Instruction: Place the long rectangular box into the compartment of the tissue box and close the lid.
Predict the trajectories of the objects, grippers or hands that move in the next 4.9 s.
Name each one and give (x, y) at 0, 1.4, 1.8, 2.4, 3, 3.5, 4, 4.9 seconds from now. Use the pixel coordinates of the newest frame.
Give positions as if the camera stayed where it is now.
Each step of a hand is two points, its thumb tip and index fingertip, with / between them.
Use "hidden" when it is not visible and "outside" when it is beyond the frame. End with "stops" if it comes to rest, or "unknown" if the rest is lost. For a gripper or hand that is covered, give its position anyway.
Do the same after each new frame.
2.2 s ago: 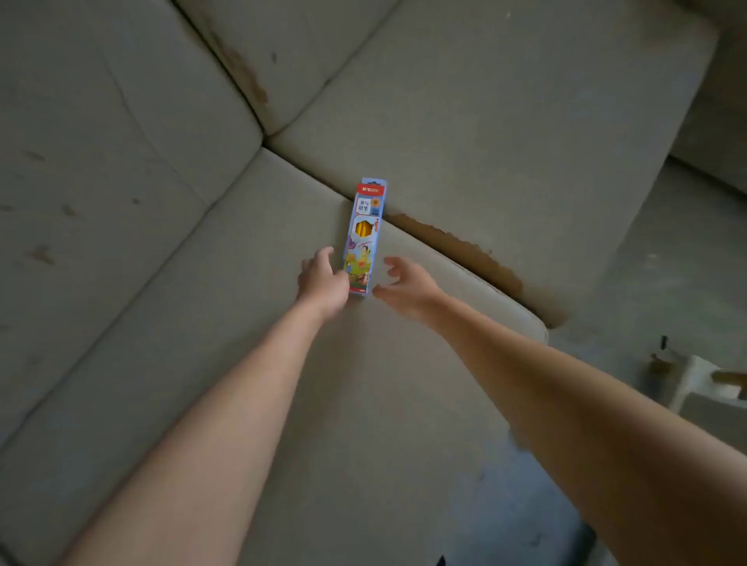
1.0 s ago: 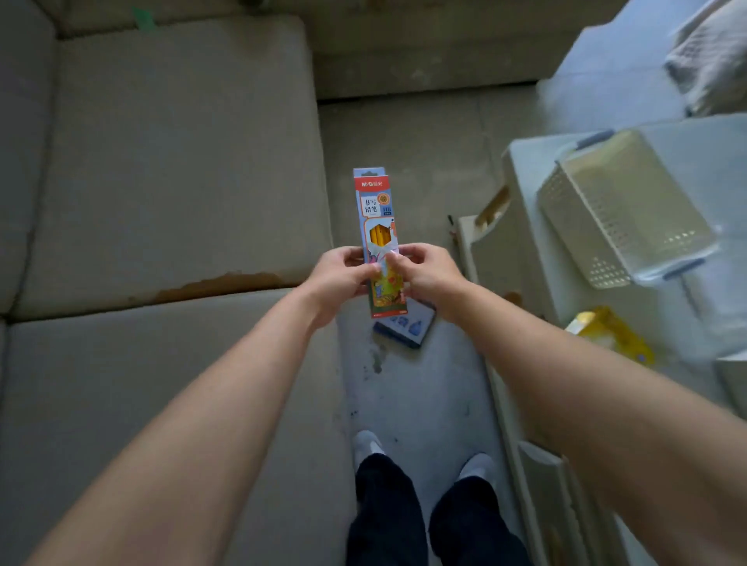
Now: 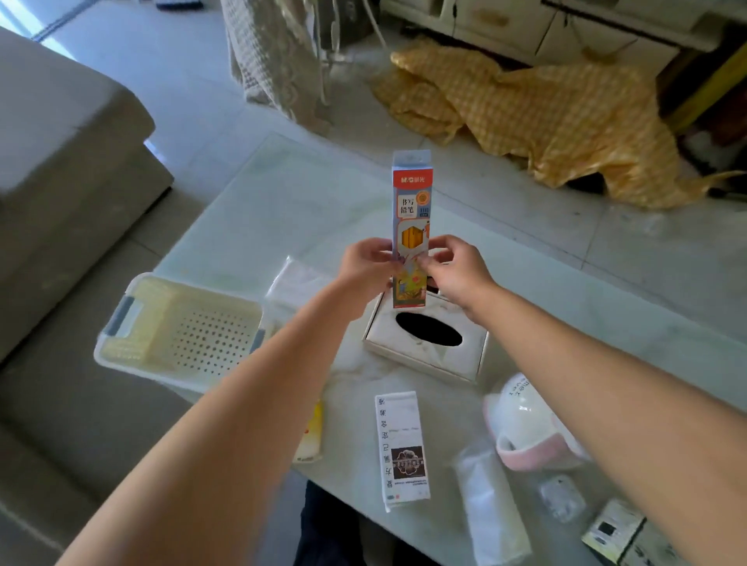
long blue and red pencil box: (411, 231) (433, 256) (437, 243) stops
white marble-pattern tissue box: (427, 333) (427, 333) (427, 333) (430, 325) (436, 311) stops
white plastic-wrapped tissue pack: (306, 292) (306, 292) (306, 292) (306, 292) (306, 292) (323, 294) (349, 290) (426, 327)
left hand: (401, 266)/(403, 251) (409, 264)/(424, 255) (377, 289)/(390, 282) (398, 259)/(397, 280) (383, 241)/(391, 244) (295, 268)/(284, 267) (319, 251)/(314, 267) (414, 335)/(403, 332)
right hand: (416, 249)/(420, 244) (443, 288)/(443, 262) (430, 307)/(426, 293) (453, 304)/(447, 290) (429, 245)/(420, 231) (340, 294)/(365, 296) (391, 278)/(390, 273) (443, 348)/(446, 332)

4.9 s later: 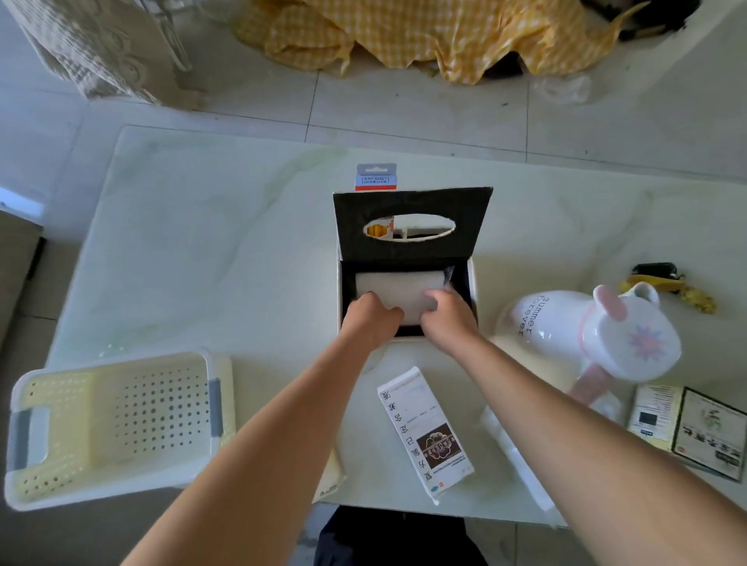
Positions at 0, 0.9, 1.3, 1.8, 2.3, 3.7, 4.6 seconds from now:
white plastic-wrapped tissue pack: (522, 464) (522, 464) (540, 459) (533, 489) (433, 383) (408, 304) (408, 304)
left hand: (391, 311)/(378, 310) (473, 417)/(480, 434) (519, 447)/(497, 400) (530, 440)/(483, 420) (402, 362)/(384, 344) (368, 265)/(358, 252) (387, 330)/(335, 279)
right hand: (428, 312)/(425, 290) (512, 442)/(502, 445) (552, 481)/(565, 478) (551, 494)/(567, 469) (464, 383)/(488, 362) (470, 268)/(474, 272) (433, 317)/(461, 277)

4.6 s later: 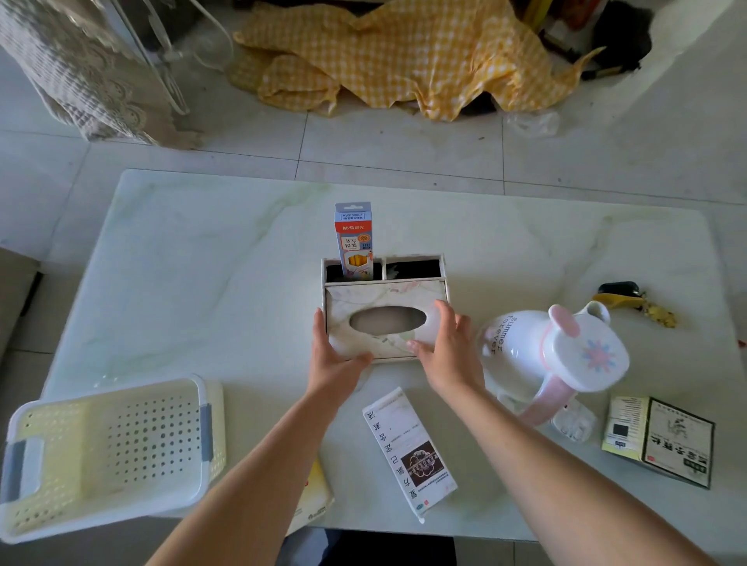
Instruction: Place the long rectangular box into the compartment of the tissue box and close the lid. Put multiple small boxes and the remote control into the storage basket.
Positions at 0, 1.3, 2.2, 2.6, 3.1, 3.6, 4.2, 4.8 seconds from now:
cream perforated storage basket: (114, 453) (175, 418) (226, 386) stops
long white box with brown label: (410, 452) (410, 452) (396, 453) (389, 452) (201, 413) (196, 389) (193, 370) (196, 364)
left hand: (371, 354)/(321, 307) (88, 491)/(60, 456) (381, 463)/(375, 441) (387, 452)/(370, 427) (211, 397)/(178, 382) (191, 389)/(180, 385) (211, 376)/(219, 378) (220, 370)/(234, 371)
right hand: (413, 340)/(438, 302) (248, 417)/(256, 406) (397, 446)/(411, 429) (391, 442)/(411, 426) (243, 433)/(236, 361) (244, 382)/(211, 355) (234, 379)/(251, 347) (259, 378)/(259, 351)

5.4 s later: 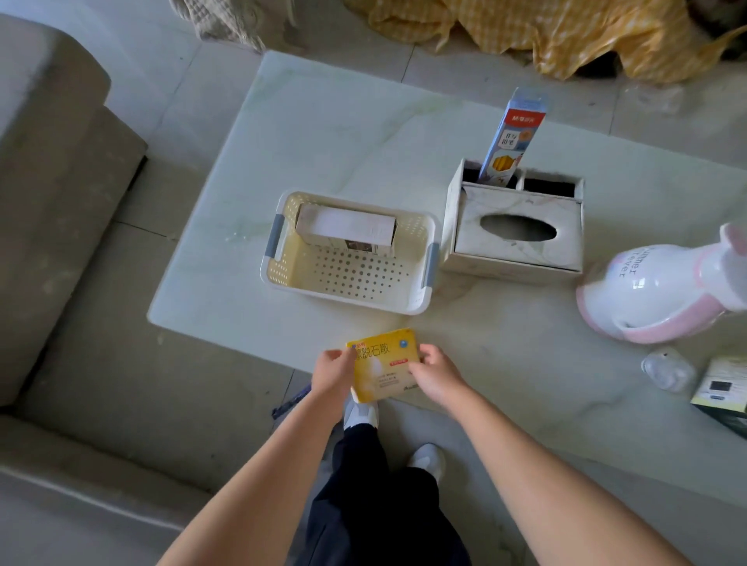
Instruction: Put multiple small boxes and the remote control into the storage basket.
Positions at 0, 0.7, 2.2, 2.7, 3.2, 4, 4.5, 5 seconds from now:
yellow and white medicine box: (383, 364) (400, 302) (414, 263) (422, 258) stops
green and white box: (724, 394) (724, 394) (724, 394) (724, 394) (727, 399) (702, 428) (524, 382) (365, 263)
left hand: (350, 352)/(355, 358) (365, 299)/(357, 290) (406, 264)/(401, 256) (556, 307)/(555, 309) outside outside/(728, 411) (551, 366)/(528, 358) (346, 240)/(338, 224)
right hand: (408, 364)/(415, 349) (426, 290)/(420, 294) (430, 248)/(444, 237) (545, 337)/(530, 346) outside outside (573, 383)/(557, 392) (376, 257)/(374, 252)

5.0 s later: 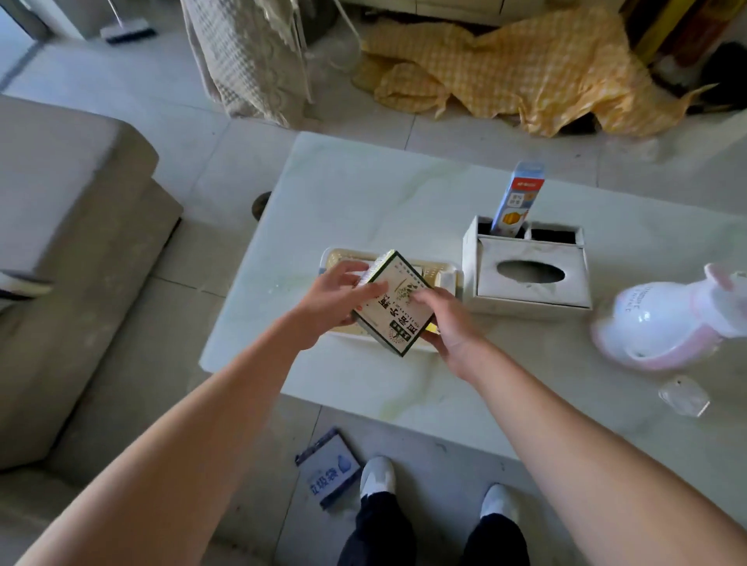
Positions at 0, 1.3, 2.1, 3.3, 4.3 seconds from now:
cream perforated storage basket: (379, 294) (379, 294) (391, 309) (392, 316) (392, 316)
green and white box: (394, 302) (399, 313) (413, 314) (425, 320) (425, 320)
small clear plastic case: (684, 397) (684, 397) (684, 397) (675, 389) (534, 381)
left hand: (386, 284)/(376, 270) (398, 325)/(371, 289) (395, 319)/(389, 307) (670, 396)/(654, 374) (527, 373)/(523, 371)
right hand: (409, 296)/(406, 292) (422, 315)/(419, 303) (458, 327)/(468, 296) (686, 403)/(705, 387) (529, 369)/(538, 367)

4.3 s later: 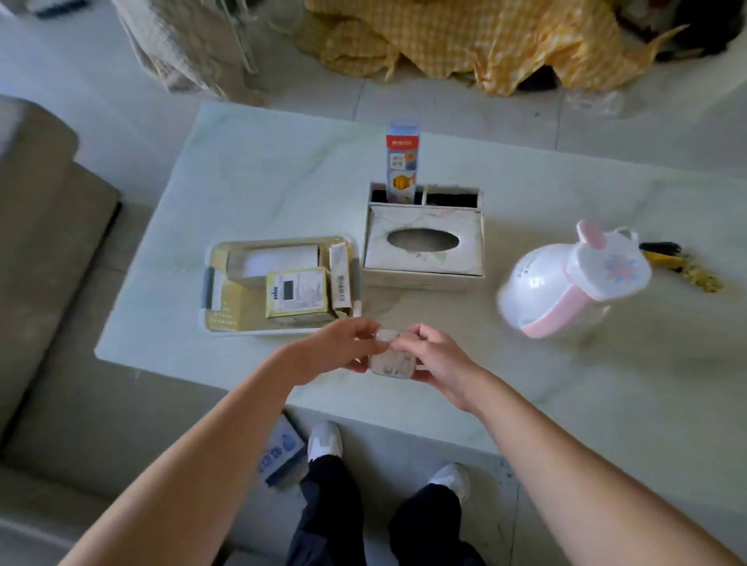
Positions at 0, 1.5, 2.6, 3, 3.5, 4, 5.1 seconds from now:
small clear plastic case: (393, 356) (224, 303) hidden hidden hidden hidden (225, 317)
black remote key fob with yellow keychain: (675, 261) (675, 261) (675, 261) (670, 251) (677, 326) (525, 403) (218, 289)
left hand: (385, 348)/(387, 346) (224, 306)/(236, 301) (682, 317)/(673, 313) (625, 271)/(626, 234) (627, 354)/(645, 353) (501, 389)/(496, 393) (213, 306)/(228, 281)
right hand: (387, 343)/(396, 341) (248, 321)/(244, 315) (684, 330)/(682, 319) (677, 290)/(691, 260) (660, 348)/(658, 338) (508, 411)/(505, 404) (227, 301)/(212, 274)

